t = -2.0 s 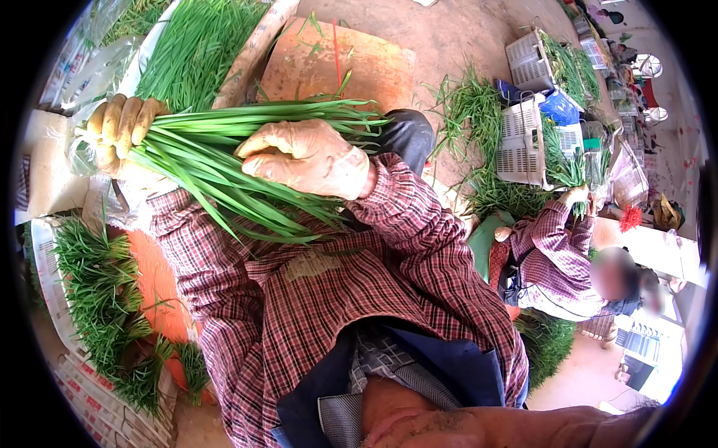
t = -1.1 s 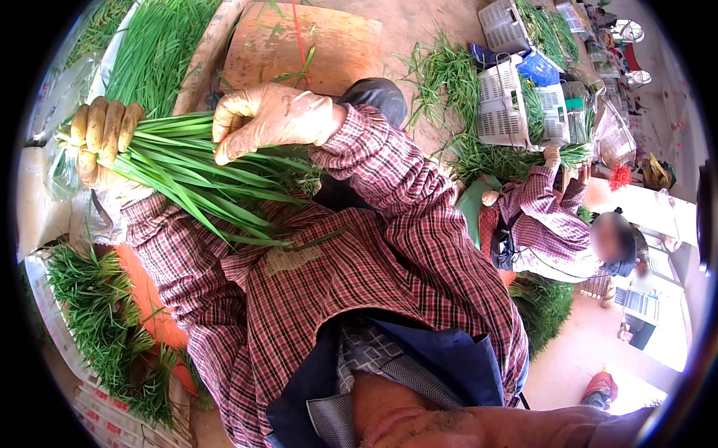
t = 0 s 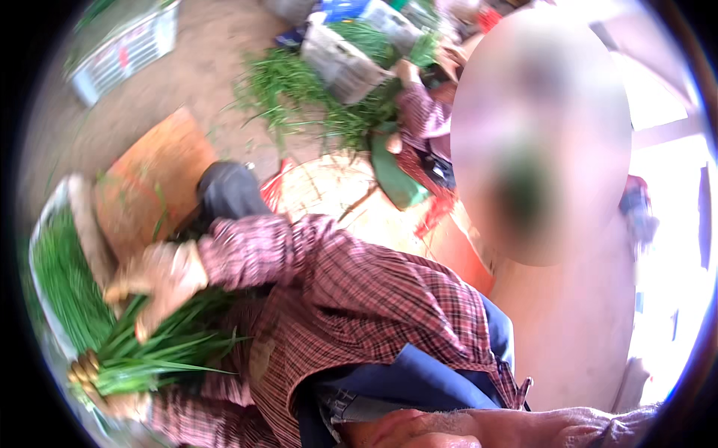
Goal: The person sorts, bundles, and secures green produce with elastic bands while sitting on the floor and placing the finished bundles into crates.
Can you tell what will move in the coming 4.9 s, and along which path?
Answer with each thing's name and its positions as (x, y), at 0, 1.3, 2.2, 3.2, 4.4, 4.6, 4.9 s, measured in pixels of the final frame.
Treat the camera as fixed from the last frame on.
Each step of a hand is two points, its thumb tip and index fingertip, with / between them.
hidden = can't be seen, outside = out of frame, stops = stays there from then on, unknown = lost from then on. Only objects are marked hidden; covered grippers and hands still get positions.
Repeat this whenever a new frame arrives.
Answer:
bunch of trimmed garlic chives: (151, 356) (138, 312) (143, 303) (152, 315) (171, 312) stops
left hand: (89, 384)/(75, 360) (116, 307)/(97, 293) (128, 316)/(106, 300) (120, 325)/(114, 302) (159, 315)/(158, 280) (157, 317)/(162, 277) (152, 313)/(160, 266)
right hand: (157, 351)/(116, 305) (166, 365)/(130, 343) (160, 302)/(136, 277) (157, 306)/(148, 292) (135, 317)/(88, 278) (124, 309)/(96, 292) (119, 312)/(90, 290)

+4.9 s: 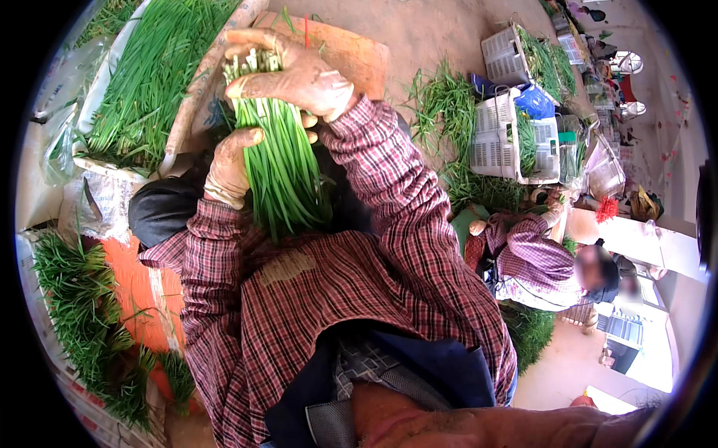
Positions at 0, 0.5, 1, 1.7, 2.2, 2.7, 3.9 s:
bunch of trimmed garlic chives: (275, 146) (280, 144) (267, 146) (264, 152) (268, 146) (237, 136) (268, 126)
left hand: (253, 129)/(297, 112) (262, 109)/(299, 103) (267, 114)/(277, 95) (268, 125)/(280, 103) (274, 119)/(283, 98) (223, 97)/(222, 75) (264, 91)/(265, 65)
right hand: (237, 89)/(231, 44) (234, 58)/(234, 55) (300, 24)/(270, 37) (311, 46)/(309, 41) (297, 54)/(284, 39) (244, 115)/(245, 48) (269, 141)/(264, 136)

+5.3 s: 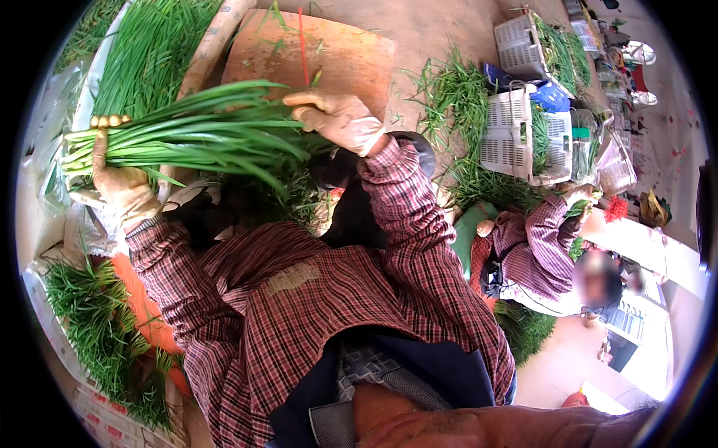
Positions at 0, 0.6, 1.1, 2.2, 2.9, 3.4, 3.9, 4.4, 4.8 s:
bunch of trimmed garlic chives: (185, 137) (193, 136) (256, 111) (336, 74) (332, 68) stops
left hand: (110, 126)/(109, 113) (87, 158)/(86, 145) (205, 90)/(199, 72) (265, 153)/(261, 149) (254, 149)/(250, 143) (261, 127)/(260, 126) (272, 125)/(270, 123) (276, 140)/(271, 133) (274, 139)/(271, 133)
right hand: (306, 111)/(295, 97) (323, 107)/(324, 90) (244, 129)/(247, 87) (323, 82)/(319, 56) (234, 198)/(232, 178) (233, 233)/(224, 223) (238, 236)/(232, 232) (249, 229)/(249, 221) (248, 226)/(247, 217)

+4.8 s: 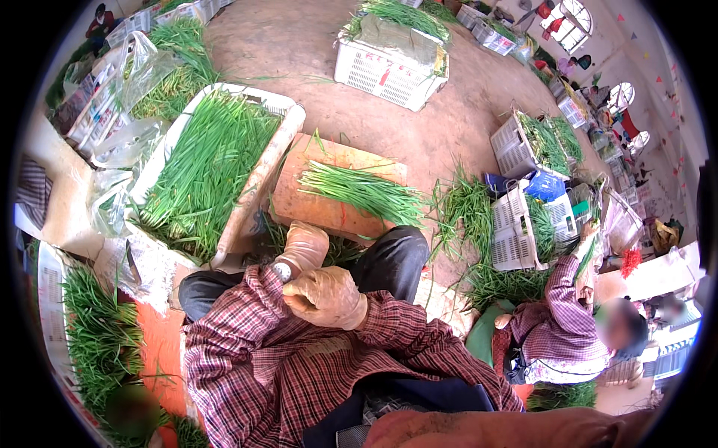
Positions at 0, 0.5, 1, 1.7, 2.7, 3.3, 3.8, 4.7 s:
left hand: (310, 245)/(308, 240) (312, 219)/(311, 219) (315, 213)/(313, 211) (320, 259)/(319, 256) (441, 298)/(438, 295) (236, 138)/(211, 120) (227, 129)/(208, 118) (193, 145)/(188, 139)
right hand: (289, 299)/(290, 289) (278, 302)/(280, 300) (269, 312)/(273, 311) (300, 273)/(300, 264) (313, 259)/(309, 250) (326, 256)/(328, 250) (328, 249)/(329, 240) (287, 170)/(292, 132)

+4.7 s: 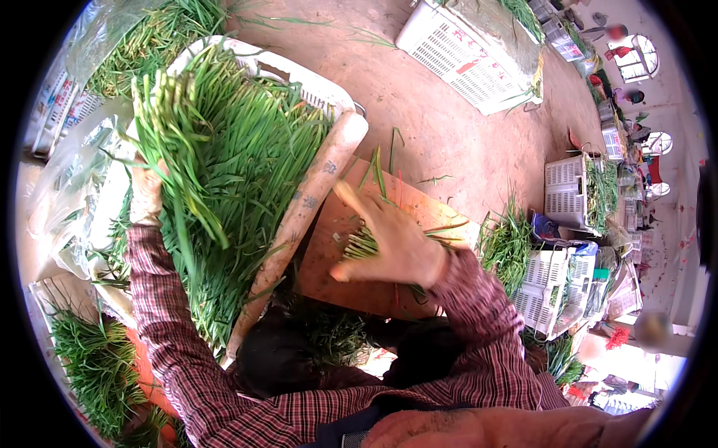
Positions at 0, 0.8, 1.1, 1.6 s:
bunch of untrimmed garlic chives: (179, 168) (228, 207) (401, 338) (393, 370)
left hand: (163, 160)/(157, 138) (225, 233)/(207, 190) (102, 293)/(82, 253) (420, 381)/(380, 319)
right hand: (337, 273)/(344, 185) (213, 189)/(228, 133) (570, 328)/(639, 135) (371, 387)/(378, 342)

